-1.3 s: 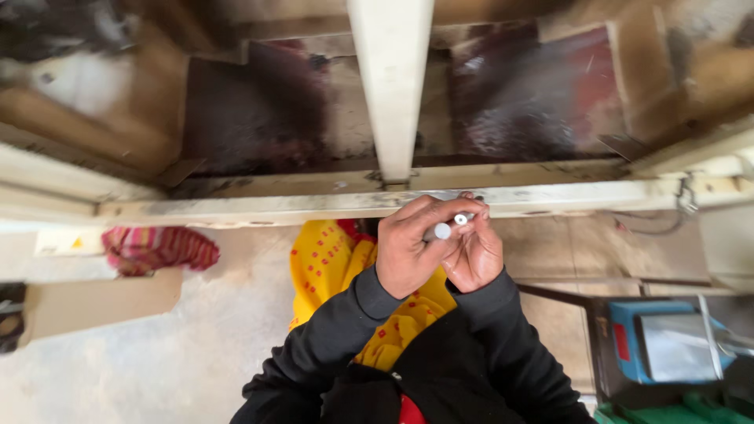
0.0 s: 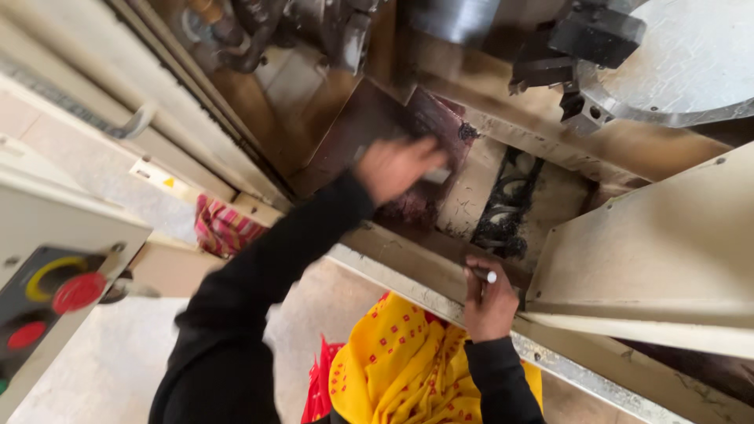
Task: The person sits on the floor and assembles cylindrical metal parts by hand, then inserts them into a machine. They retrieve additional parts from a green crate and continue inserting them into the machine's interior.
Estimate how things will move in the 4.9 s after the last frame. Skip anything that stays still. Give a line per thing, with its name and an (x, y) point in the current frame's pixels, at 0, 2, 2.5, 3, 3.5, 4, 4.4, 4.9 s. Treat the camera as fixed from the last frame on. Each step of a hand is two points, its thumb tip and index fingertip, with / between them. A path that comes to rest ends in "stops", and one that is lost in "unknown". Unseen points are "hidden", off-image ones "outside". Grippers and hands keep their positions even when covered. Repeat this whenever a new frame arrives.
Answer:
bored metal cylinder: (435, 175) (375, 226) (364, 218) (354, 209) (552, 352) outside outside (626, 353)
metal cylindrical pin: hidden hidden hidden hidden (541, 367) (704, 370) (713, 383) (737, 379)
slim machined metal shaft: hidden hidden hidden hidden hidden outside outside (655, 368)
left hand: (418, 166)/(433, 155) (366, 235)/(376, 210) (360, 228)/(370, 203) (352, 217)/(359, 200) (563, 368)/(567, 340) outside outside (632, 356)/(640, 347)

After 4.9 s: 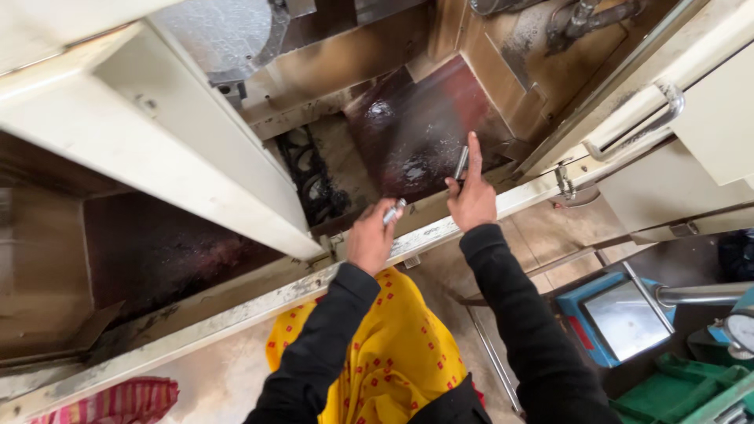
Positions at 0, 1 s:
bored metal cylinder: (392, 213) (397, 232)
left hand: (396, 212)/(395, 202) (394, 238)/(396, 219)
right hand: (451, 183)/(474, 140) (434, 19)/(401, 7)

